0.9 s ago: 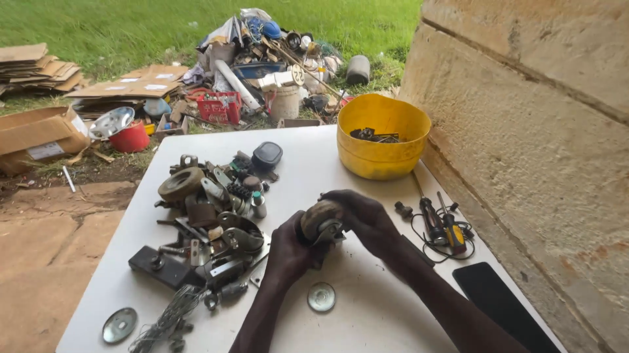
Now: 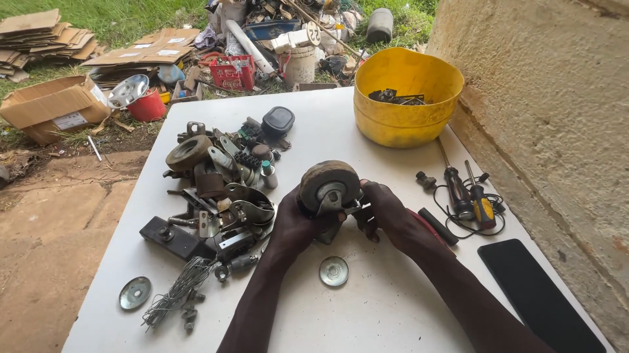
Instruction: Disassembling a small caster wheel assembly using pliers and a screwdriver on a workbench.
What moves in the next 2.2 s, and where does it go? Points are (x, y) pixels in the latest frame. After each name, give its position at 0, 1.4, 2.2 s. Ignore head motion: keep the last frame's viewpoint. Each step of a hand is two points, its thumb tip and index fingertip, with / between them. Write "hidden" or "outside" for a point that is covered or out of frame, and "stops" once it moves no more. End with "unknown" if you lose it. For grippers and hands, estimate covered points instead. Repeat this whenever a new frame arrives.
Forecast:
caster wheel assembly: (330, 194) (317, 182) (337, 189)
left hand: (350, 219)/(336, 196) (328, 181)/(330, 180) (353, 209)/(326, 176)
right hand: (357, 181)/(346, 201) (352, 196)/(327, 180) (370, 183)/(351, 148)

